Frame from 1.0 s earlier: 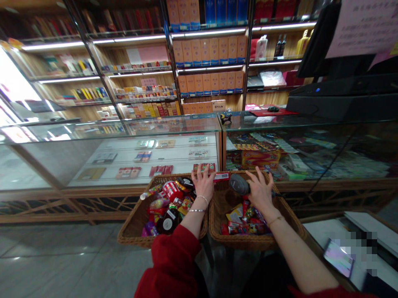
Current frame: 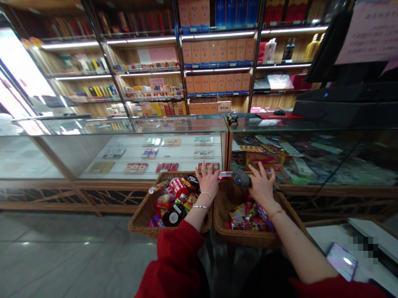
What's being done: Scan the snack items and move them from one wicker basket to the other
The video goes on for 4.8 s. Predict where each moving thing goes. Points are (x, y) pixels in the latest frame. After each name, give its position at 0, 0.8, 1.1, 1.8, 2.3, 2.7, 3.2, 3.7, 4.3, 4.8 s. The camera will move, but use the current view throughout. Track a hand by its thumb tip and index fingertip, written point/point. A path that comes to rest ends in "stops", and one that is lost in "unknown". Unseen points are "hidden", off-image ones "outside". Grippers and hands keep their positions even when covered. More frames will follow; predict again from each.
gray handheld barcode scanner: (241, 178) (224, 177) (221, 179) (224, 179) (237, 178) (251, 179) (262, 183) (263, 184) (267, 185) (269, 182)
dark red snack bar with white barcode: (225, 175) (195, 184) (185, 192) hidden hidden (164, 216) stops
left hand: (218, 180)/(221, 171) (187, 190)/(191, 179) (176, 200)/(180, 187) (180, 199)/(177, 183) (205, 191)/(200, 172) (229, 191)/(225, 170) (248, 194)/(246, 172) (252, 193)/(250, 176) (258, 197)/(255, 189) (257, 191)/(257, 192)
right hand: (251, 185)/(245, 179) (233, 182)/(228, 177) (230, 183)/(225, 178) (233, 184)/(228, 179) (246, 183)/(242, 176) (261, 185)/(257, 179) (274, 189)/(269, 184) (275, 188)/(270, 186) (280, 192)/(275, 187) (278, 191)/(275, 185)

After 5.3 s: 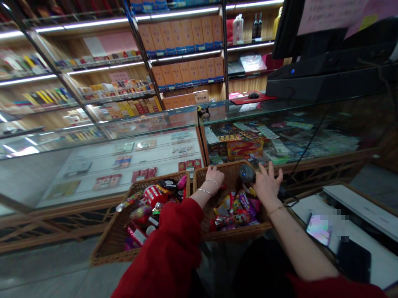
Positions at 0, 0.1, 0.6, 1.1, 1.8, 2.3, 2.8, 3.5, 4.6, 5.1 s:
gray handheld barcode scanner: (248, 175) (248, 174) (238, 174) (225, 180) (224, 184) (224, 184) (224, 185) (224, 185) (225, 183) (219, 177)
red sausage stick: (222, 185) (221, 180) (212, 176) (206, 177) (206, 177) (206, 177) (206, 178) (206, 179) (206, 177) (198, 174)
left hand: (221, 178)/(222, 181) (217, 177)/(219, 177) (208, 182)/(207, 175) (203, 182)/(202, 174) (203, 183)/(202, 175) (203, 183)/(202, 175) (200, 183)/(202, 177) (199, 182)/(202, 177) (203, 183)/(202, 175) (192, 179)/(192, 172)
right hand: (258, 181)/(254, 176) (257, 181)/(254, 176) (248, 180)/(243, 174) (236, 184)/(230, 180) (236, 186)/(229, 183) (236, 187)/(228, 183) (235, 187)/(228, 183) (235, 187)/(228, 184) (236, 186)/(228, 181) (229, 181)/(223, 176)

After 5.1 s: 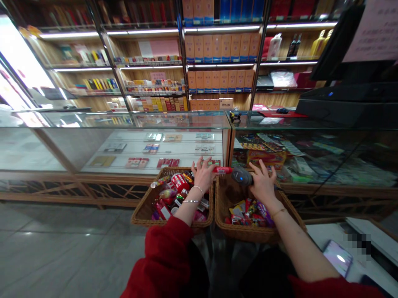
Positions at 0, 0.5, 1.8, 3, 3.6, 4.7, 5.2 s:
gray handheld barcode scanner: (242, 176) (234, 173) (248, 176) (271, 183) (269, 183) (265, 180) (259, 177)
red sausage stick: (223, 170) (198, 179) hidden hidden hidden hidden hidden
clear-wrapped orange snack stick: hidden hidden hidden (243, 207) (246, 213) (246, 185) (235, 174)
left hand: (217, 173)/(218, 167) (193, 181)/(197, 175) (232, 189)/(225, 165) (248, 213)/(245, 197) (249, 225)/(245, 218) (239, 189)/(237, 183) (229, 178)/(230, 172)
right hand: (252, 182)/(246, 177) (243, 179)/(238, 173) (259, 182)/(253, 176) (284, 189)/(278, 184) (281, 188)/(275, 184) (274, 186)/(270, 181) (268, 183)/(263, 179)

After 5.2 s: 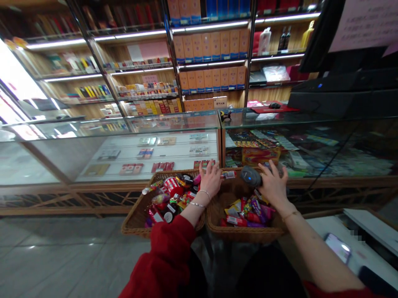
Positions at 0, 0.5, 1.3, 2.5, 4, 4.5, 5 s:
gray handheld barcode scanner: (251, 176) (238, 180) (238, 182) (239, 182) (221, 176) stops
clear-wrapped orange snack stick: (228, 175) (220, 171) (220, 172) (221, 173) (193, 187) (193, 201) (193, 201)
left hand: (222, 179)/(223, 173) (213, 176)/(214, 169) (214, 177)/(214, 170) (215, 178)/(215, 171) (185, 192)/(187, 183) (180, 208)/(182, 195) (189, 200)/(184, 178)
right hand: (261, 182)/(256, 178) (248, 185)/(243, 180) (249, 187)/(243, 183) (250, 187)/(244, 182) (231, 181)/(225, 175) stops

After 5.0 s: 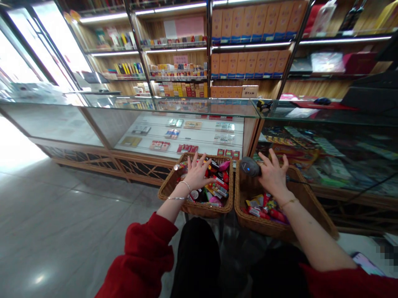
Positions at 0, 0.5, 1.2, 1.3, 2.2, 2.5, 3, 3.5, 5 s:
gray handheld barcode scanner: (250, 167) (260, 168) (275, 175) (276, 175) (278, 181) (278, 181) (277, 180) (277, 175) (267, 177)
red sausage stick: (258, 213) (258, 213) (258, 213) (258, 213) (258, 213) (258, 212) (257, 201) (255, 172) (249, 166)
left hand: (214, 181)/(211, 160) (235, 182)/(232, 157) (259, 191)/(257, 166) (259, 193)/(258, 169) (249, 213)/(250, 206) (253, 207)/(251, 208) (255, 197)/(254, 194) (250, 176)/(248, 171) (246, 171)/(242, 165)
right hand: (260, 173)/(255, 167) (270, 175)/(266, 169) (288, 181)/(283, 175) (289, 182)/(284, 177) (292, 184)/(286, 181) (292, 184)/(286, 182) (291, 183)/(286, 181) (288, 182)/(284, 176) (279, 182)/(272, 178)

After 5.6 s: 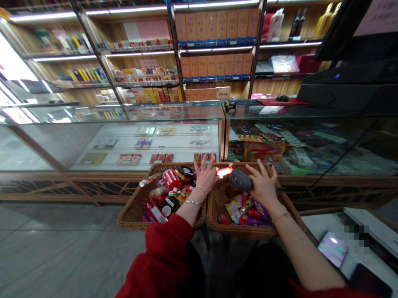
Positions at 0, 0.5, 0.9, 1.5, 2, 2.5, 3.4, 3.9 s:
gray handheld barcode scanner: (241, 180) (240, 181) (240, 182) (241, 178) (243, 173) (233, 171) (223, 174) (226, 174)
red sausage stick: (223, 171) (223, 171) (223, 171) (223, 172) (223, 170) (209, 172) (181, 214) (181, 214)
left hand: (218, 176)/(217, 172) (221, 177)/(218, 171) (219, 176)/(218, 171) (221, 177)/(218, 171) (218, 176)/(216, 170) (204, 178)/(203, 171) (179, 193)/(178, 176) (186, 189)/(180, 171)
right hand: (252, 183)/(246, 180) (252, 184)/(245, 181) (252, 185)/(245, 181) (253, 184)/(244, 176) (252, 180)/(246, 173) (243, 178)/(236, 171) (233, 179)/(227, 174) (237, 179)/(232, 174)

